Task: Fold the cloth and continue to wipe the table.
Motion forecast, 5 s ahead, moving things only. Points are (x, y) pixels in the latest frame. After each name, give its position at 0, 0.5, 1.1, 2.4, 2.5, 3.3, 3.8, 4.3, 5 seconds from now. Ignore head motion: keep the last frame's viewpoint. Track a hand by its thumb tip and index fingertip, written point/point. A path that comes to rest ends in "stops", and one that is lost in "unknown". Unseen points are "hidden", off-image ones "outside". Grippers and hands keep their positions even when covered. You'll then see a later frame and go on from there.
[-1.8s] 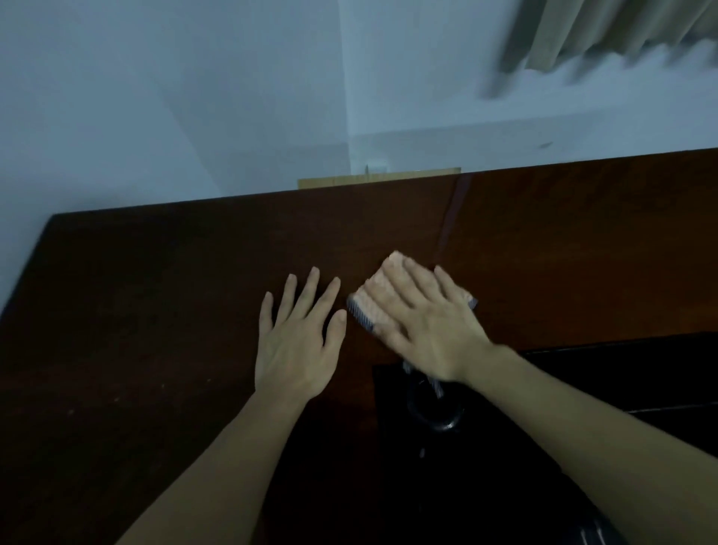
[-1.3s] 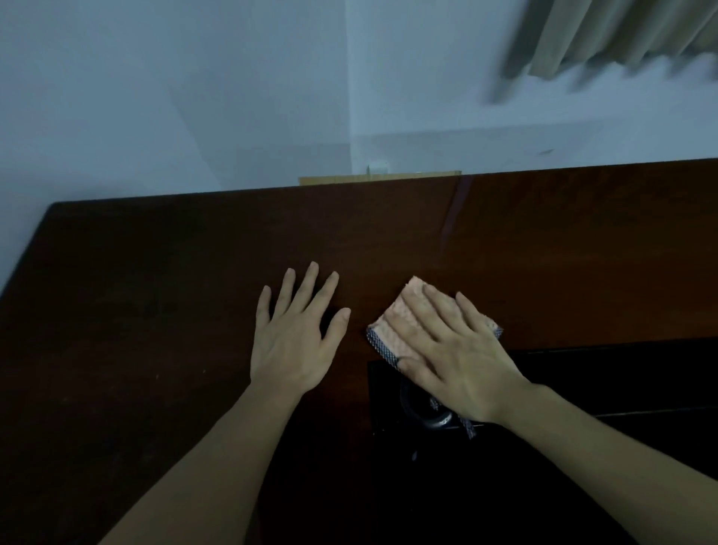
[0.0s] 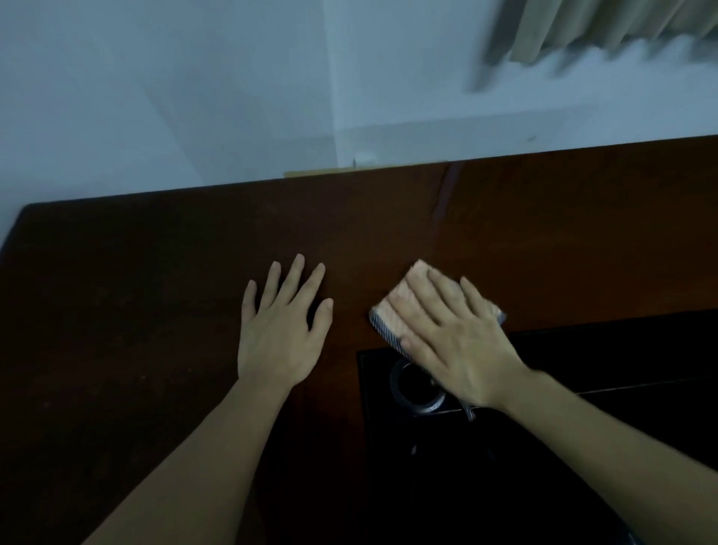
pale peach cloth with checkered trim: (431, 310) (441, 257) (463, 266) (488, 261) (483, 249) (494, 262) (505, 261) (504, 342) (526, 346)
left hand: (326, 296)/(318, 261) (324, 297)/(319, 260) (328, 300)/(321, 261) (407, 291)/(384, 252) (407, 290)/(385, 252) (407, 292)/(384, 254) (407, 291)/(384, 251) (409, 294)/(389, 254) (424, 306)/(419, 271)
right hand: (407, 332)/(398, 293) (417, 264)/(414, 225) (442, 268)/(435, 232) (471, 270)/(450, 236) (464, 254)/(448, 222) (477, 274)/(453, 240) (490, 269)/(467, 231) (486, 364)/(465, 323) (509, 368)/(487, 326)

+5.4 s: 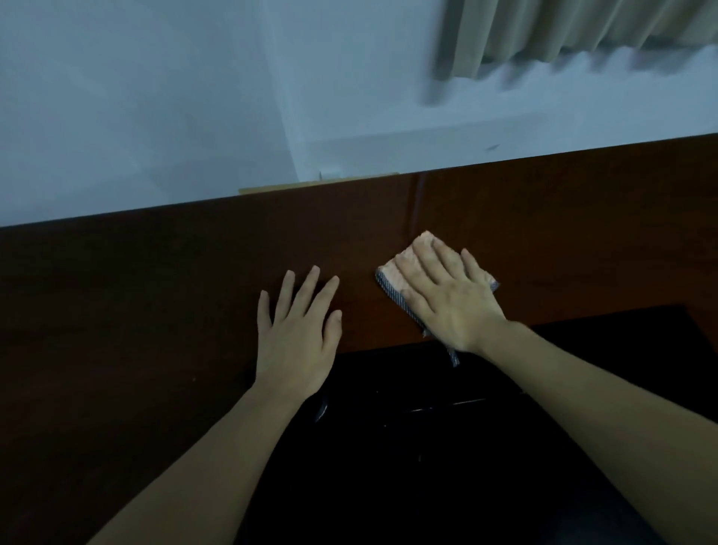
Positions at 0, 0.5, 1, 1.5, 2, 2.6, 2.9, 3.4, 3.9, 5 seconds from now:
pale peach cloth with checkered trim: (433, 281) (457, 268) (470, 327) (463, 296) (468, 257) (463, 276) (462, 277) (491, 270) (512, 330) (520, 238)
left hand: (336, 307)/(334, 272) (381, 303)/(374, 266) (382, 303)/(373, 268) (379, 305)/(372, 268) (379, 305)/(374, 267) (379, 301)/(373, 264) (379, 303)/(374, 264) (379, 302)/(373, 264) (413, 296)/(397, 256) (442, 292)/(427, 257)
right hand: (411, 289)/(403, 251) (438, 276)/(422, 243) (458, 352)/(429, 319) (448, 315)/(423, 279) (452, 264)/(434, 232) (447, 285)/(433, 246) (440, 285)/(430, 249) (468, 272)/(461, 237) (493, 344)/(473, 308) (499, 242)/(485, 213)

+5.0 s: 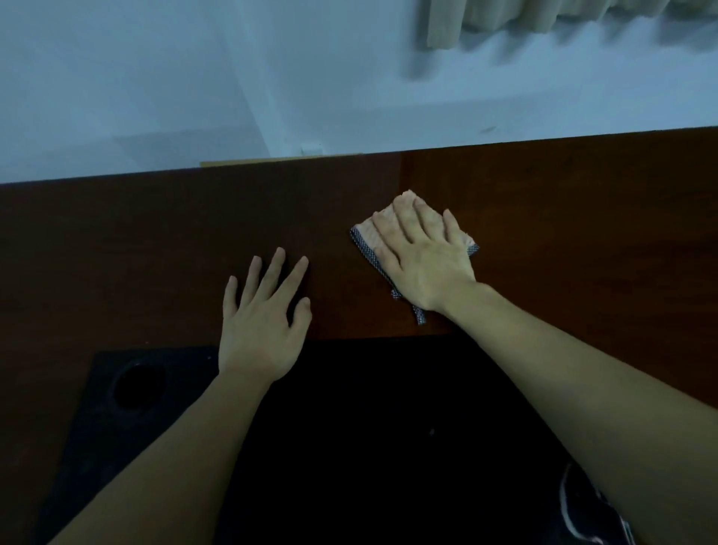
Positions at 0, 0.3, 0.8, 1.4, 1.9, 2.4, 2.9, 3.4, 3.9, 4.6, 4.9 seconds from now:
pale peach cloth with checkered trim: (411, 240) (398, 331) (419, 237) (421, 261) (419, 332) (454, 266) (467, 259) (467, 323) (475, 301) (470, 283) (474, 318)
left hand: (304, 293)/(301, 254) (305, 295)/(302, 254) (305, 295)/(301, 253) (304, 293)/(300, 250) (305, 296)/(303, 252) (335, 285)/(333, 236) (378, 288)/(379, 246) (377, 289)/(377, 246) (384, 290)/(378, 246) stops
right hand: (382, 244)/(379, 210) (373, 358)/(365, 317) (390, 240)/(392, 205) (396, 263)/(398, 225) (390, 341)/(392, 301) (424, 263)/(428, 227) (440, 257)/(438, 219) (445, 347)/(431, 306) (451, 318)/(433, 275) (447, 296)/(430, 254) (450, 339)/(433, 298)

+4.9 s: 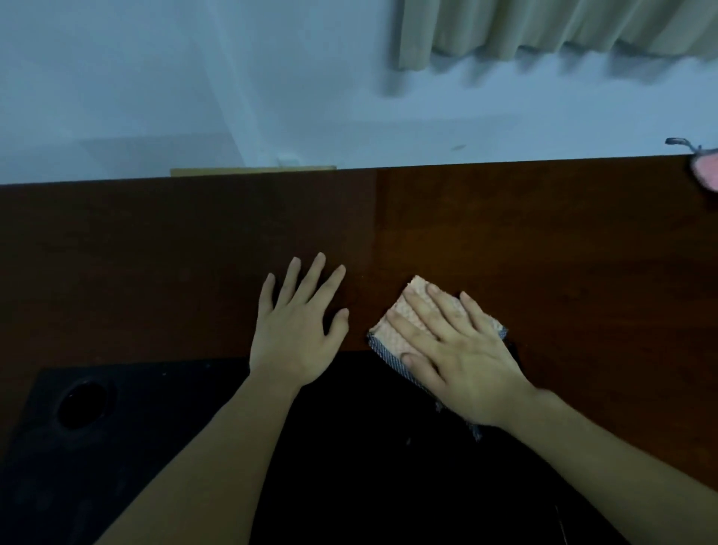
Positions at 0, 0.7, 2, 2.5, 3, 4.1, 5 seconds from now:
pale peach cloth with checkered trim: (430, 331) (434, 334) (493, 304) (494, 242) (510, 311) (515, 259) (534, 317)
left hand: (344, 304)/(340, 262) (345, 304)/(340, 259) (422, 297)/(414, 256) stops
right hand: (406, 352)/(392, 312) (410, 348)/(401, 308) (473, 318)/(457, 276) (471, 247)/(459, 213) (493, 336)/(468, 294) (488, 258)/(483, 224) (514, 325)/(500, 280)

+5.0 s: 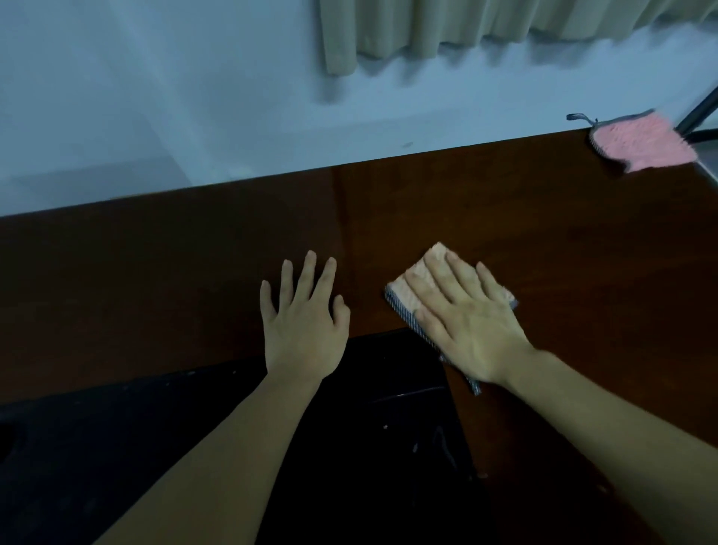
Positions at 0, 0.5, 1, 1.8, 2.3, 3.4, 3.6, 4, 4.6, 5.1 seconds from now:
pale peach cloth with checkered trim: (444, 297) (470, 243) (492, 270) (498, 265) (506, 282) (559, 248) (554, 217) (567, 262) (573, 286) (576, 216)
left hand: (338, 291)/(328, 252) (395, 269)/(381, 233) (410, 268)/(389, 233) (409, 268)/(389, 234) (409, 269)/(389, 236) (482, 250)/(467, 217) stops
right hand: (424, 306)/(413, 266) (447, 245)/(437, 212) (474, 286)/(451, 250) (487, 284)/(456, 249) (492, 301)/(466, 266) (543, 255)/(521, 221) (531, 222)/(519, 191) (552, 282)/(526, 248) (560, 307)/(532, 273) (556, 222)/(537, 190)

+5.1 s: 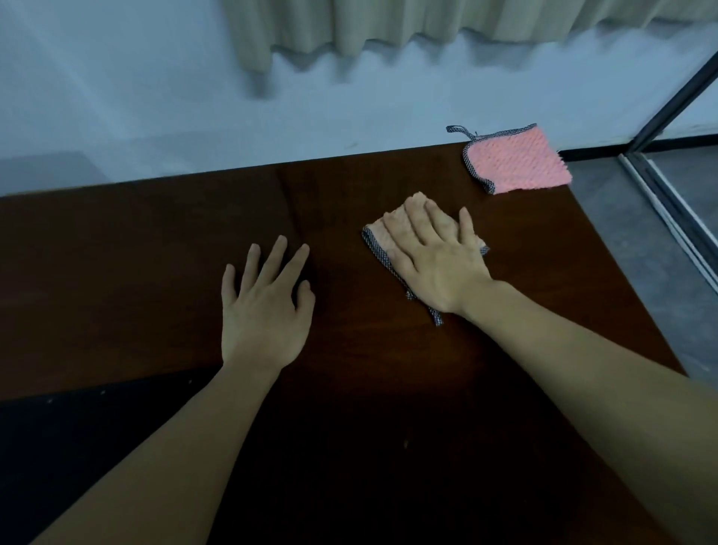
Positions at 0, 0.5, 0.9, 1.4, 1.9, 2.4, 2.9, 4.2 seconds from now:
pale peach cloth with checkered trim: (421, 243) (430, 295) (450, 282) (447, 229) (460, 292) (468, 287) (488, 248) (552, 233)
left hand: (305, 280)/(301, 241) (323, 262)/(315, 226) (359, 267)/(350, 227) (361, 266)/(353, 225) (361, 266)/(352, 224) (367, 267)/(363, 227) (382, 274)/(374, 237) (433, 268)/(422, 231)
right hand: (393, 249)/(386, 211) (407, 308)/(396, 260) (421, 297)/(416, 252) (420, 234)/(418, 198) (443, 314)/(422, 270) (446, 300)/(434, 258) (462, 249)/(456, 213) (530, 235)/(520, 199)

